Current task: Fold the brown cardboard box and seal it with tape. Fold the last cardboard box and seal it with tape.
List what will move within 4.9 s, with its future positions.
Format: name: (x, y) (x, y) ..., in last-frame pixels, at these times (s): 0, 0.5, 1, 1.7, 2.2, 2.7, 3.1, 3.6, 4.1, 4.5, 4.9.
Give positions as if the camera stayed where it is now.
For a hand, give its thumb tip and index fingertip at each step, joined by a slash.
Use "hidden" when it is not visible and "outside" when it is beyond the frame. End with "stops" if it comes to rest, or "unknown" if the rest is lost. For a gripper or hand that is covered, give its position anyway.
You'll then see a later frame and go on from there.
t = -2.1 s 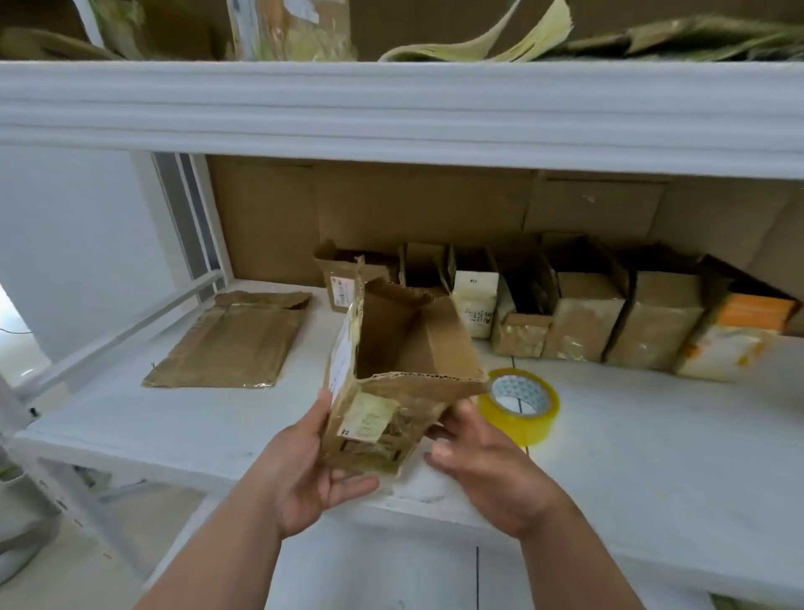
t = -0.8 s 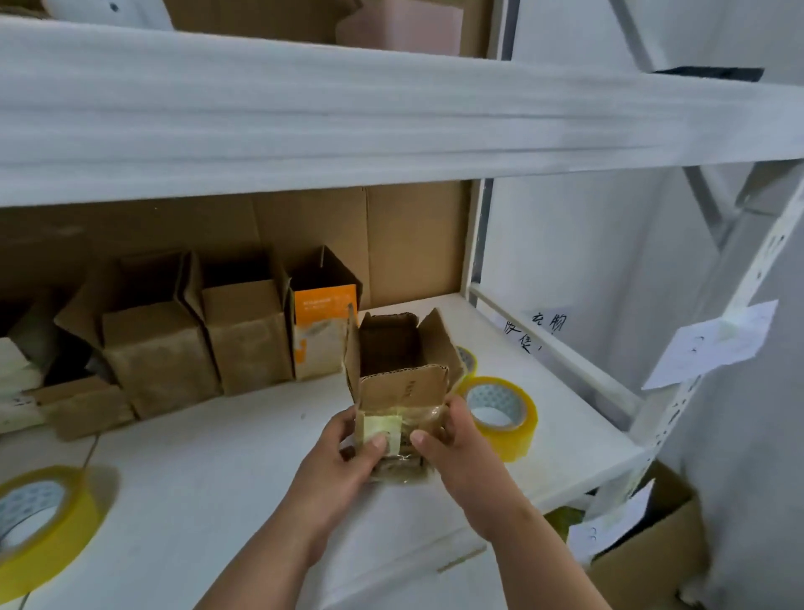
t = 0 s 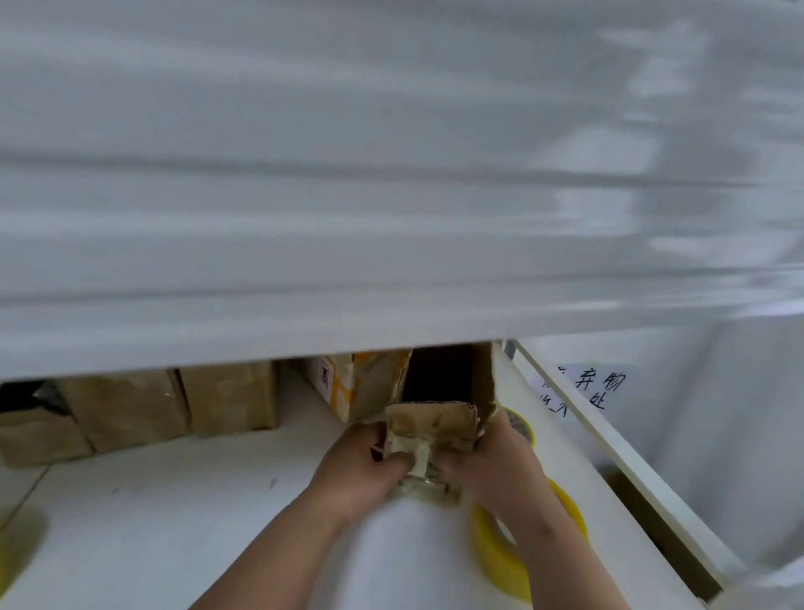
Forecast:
small brown box with yellow sticker: (437, 421) (420, 436) (455, 396) (403, 343) (404, 352) (401, 347) (405, 362) (405, 362) hidden hidden hidden
left hand: (408, 457)/(409, 456) (404, 486)/(382, 474) (450, 444)/(416, 420) (385, 379)/(377, 350) (410, 411)/(403, 377) (401, 417)/(382, 362) (289, 484)/(282, 410) outside outside outside outside
right hand: (438, 456)/(452, 420) (440, 480)/(442, 434) (491, 439)/(492, 399) (434, 374)/(431, 353) (418, 403)/(428, 355) (420, 399)/(429, 363) (322, 479)/(346, 410) outside outside outside outside

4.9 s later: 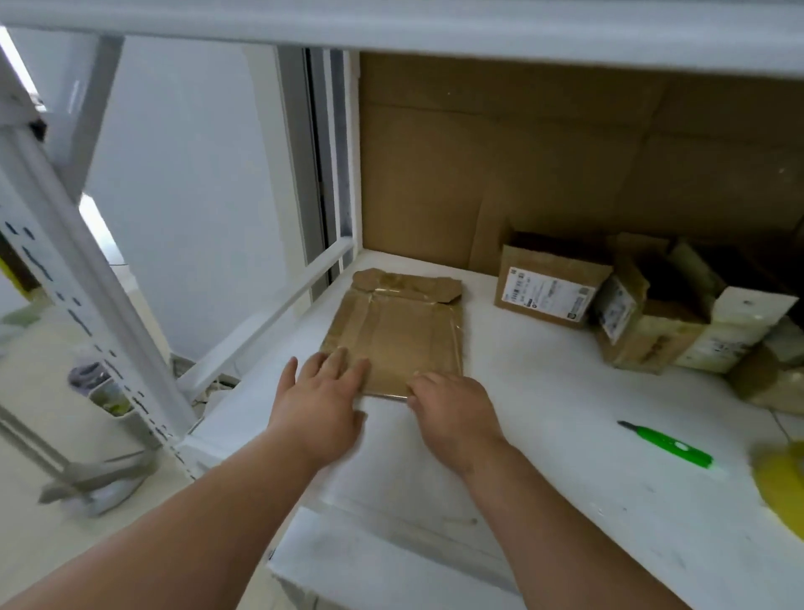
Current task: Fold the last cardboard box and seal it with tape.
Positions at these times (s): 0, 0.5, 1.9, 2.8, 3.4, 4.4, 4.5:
brown cardboard box with white shipping label: (397, 335) (430, 319) (504, 364) (493, 402) (493, 404) (501, 419) (501, 419)
left hand: (368, 401)/(366, 348) (388, 385)/(400, 361) (386, 375)/(367, 293) (427, 383)/(445, 363) (418, 383)/(388, 296) (470, 389)/(438, 349) (476, 399)/(437, 352)
right hand: (414, 395)/(412, 395) (511, 392)/(540, 375) (636, 440)/(760, 396) (647, 451)/(654, 404) (641, 423)/(710, 357) (627, 412)/(608, 412) (623, 406)/(611, 423)

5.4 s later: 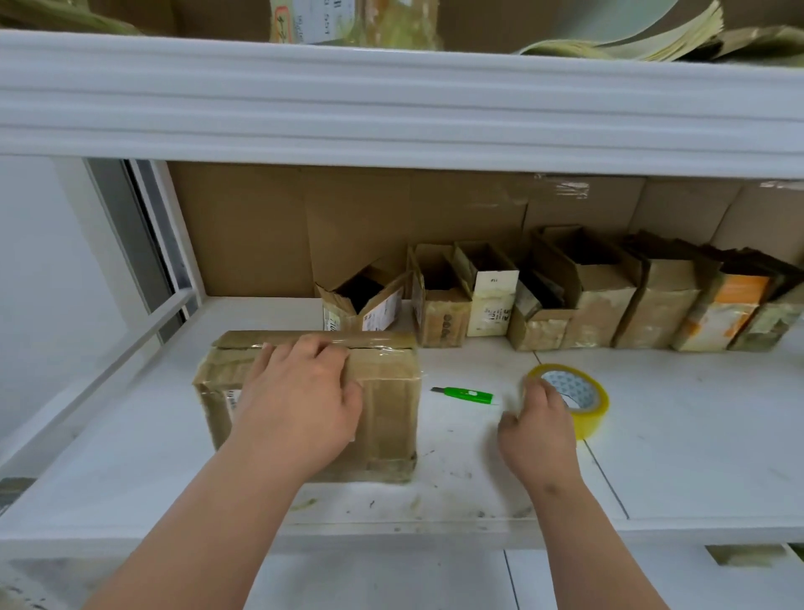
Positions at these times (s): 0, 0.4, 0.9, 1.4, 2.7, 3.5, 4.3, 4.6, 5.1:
yellow tape roll: (569, 397) (558, 404) (453, 311) (308, 336) (323, 305) (340, 297) (342, 315) (360, 319) (352, 326)
left hand: (359, 367)/(349, 343) (374, 365)/(348, 343) (339, 357)/(335, 346) (251, 402)/(261, 338) (152, 271)/(159, 279) (195, 333)/(205, 337) (180, 353)/(184, 352) (184, 365)/(179, 363) (215, 370)/(190, 381)
right hand: (512, 416)/(529, 379) (542, 433)/(535, 409) (442, 332)/(446, 302) (301, 368)/(296, 338) (340, 266)/(345, 269) (350, 255)/(362, 273) (373, 275)/(377, 296) (399, 287)/(399, 293) (384, 299)/(394, 301)

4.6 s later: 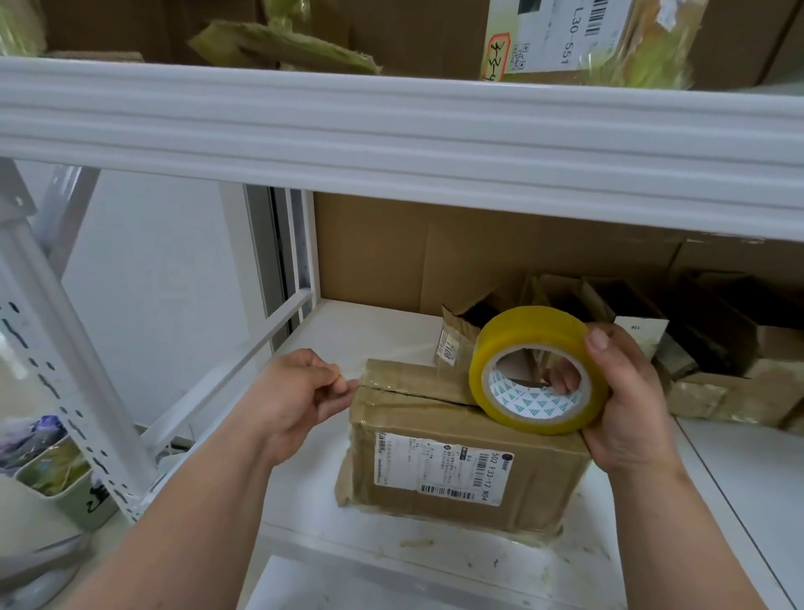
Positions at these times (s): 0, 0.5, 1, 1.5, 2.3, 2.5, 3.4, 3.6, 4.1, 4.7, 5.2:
brown cardboard box with white shipping label: (462, 453) (462, 453) (462, 466) (457, 473) (461, 465) (461, 464) (448, 453) (436, 459) (400, 416) (398, 414) (394, 393)
yellow tape roll: (540, 371) (544, 382) (540, 390) (530, 408) (698, 465) (664, 475) (661, 506) (652, 507) (538, 507) (513, 517) (478, 540)
left hand: (331, 378)/(332, 377) (359, 388)/(333, 393) (470, 467)/(411, 353) (453, 493)/(399, 372) (456, 491)/(433, 383) (460, 493)/(433, 386) (624, 526)/(564, 405) (608, 506)/(554, 398) (462, 426)/(481, 386) (468, 423)/(449, 381) (431, 396)/(428, 376)
right hand: (584, 340)/(574, 343) (584, 357)/(583, 357) (592, 371)/(553, 358) (564, 366)/(551, 387) (731, 430)/(661, 410) (640, 415)/(646, 431) (612, 435)/(626, 458) (615, 437)/(629, 467) (563, 500)/(532, 467) (527, 518)/(499, 498) (489, 547)/(464, 519)

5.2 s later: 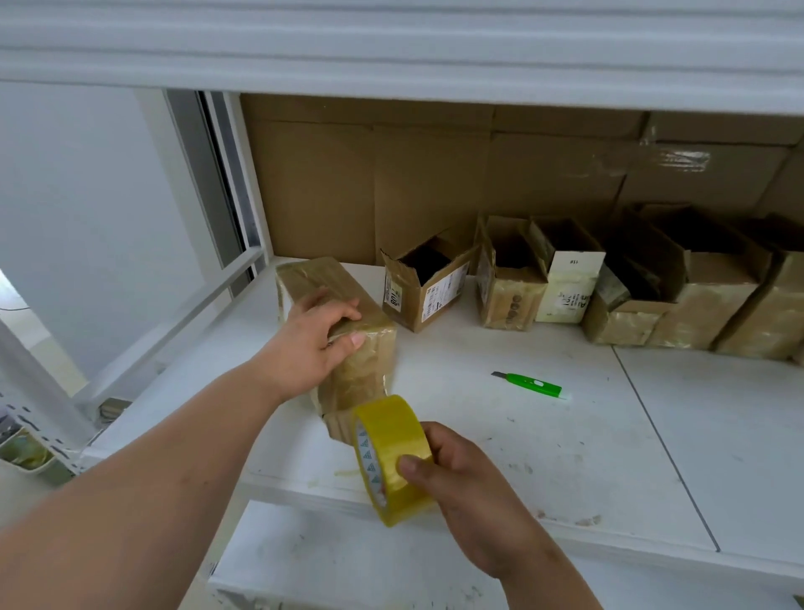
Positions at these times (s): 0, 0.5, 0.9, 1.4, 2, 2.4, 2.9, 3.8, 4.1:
brown cardboard box with white shipping label: (337, 340) (332, 332) (325, 330) (328, 322) stops
yellow tape roll: (392, 459) (379, 439) (381, 441) (387, 443) (384, 442) (382, 437) (377, 432) stops
green utility knife: (530, 384) (530, 384) (530, 384) (530, 384) (494, 369) (388, 361) (362, 361) (355, 363) (375, 359)
left hand: (360, 336)/(360, 318) (347, 350)/(325, 311) (336, 369)/(296, 329) (351, 374)/(335, 378) (343, 377)/(343, 378) (340, 379)/(338, 379) (333, 381)/(340, 379) (337, 377)/(350, 381) (333, 381)/(342, 387)
right hand: (399, 464)/(383, 443) (379, 426)/(371, 420) (378, 426)/(373, 418) (484, 393)/(492, 368) (489, 372)/(493, 374) (390, 364)/(368, 346) (361, 358)/(345, 354) (356, 358)/(341, 355) (382, 354)/(366, 357)

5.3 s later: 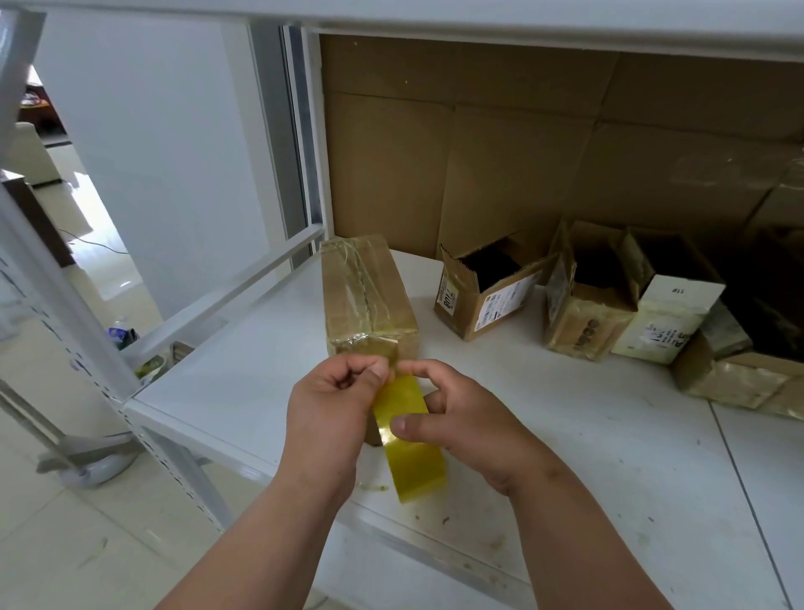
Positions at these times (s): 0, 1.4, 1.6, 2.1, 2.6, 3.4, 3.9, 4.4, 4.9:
brown cardboard box with white shipping label: (368, 314) (368, 314) (368, 314) (380, 332) (372, 332) (371, 327) (370, 327) (375, 312) (375, 312)
yellow tape roll: (410, 436) (434, 437) (443, 430) (494, 399) (490, 390) (497, 375) (493, 374) (485, 384) (479, 408)
left hand: (380, 365)/(391, 365) (402, 367)/(409, 381) (398, 357)/(414, 357) (395, 338)/(389, 307) (376, 347)/(380, 316) (362, 359)/(378, 315) (365, 367)/(368, 303) (466, 401)/(450, 373) (436, 343)/(429, 356)
right hand: (388, 422)/(392, 364) (421, 385)/(420, 391) (437, 379)/(432, 380) (444, 388)/(440, 387) (407, 406)/(429, 378) (389, 348)/(450, 388) (443, 406)/(437, 394) (460, 372)/(465, 387) (464, 438)/(500, 319)

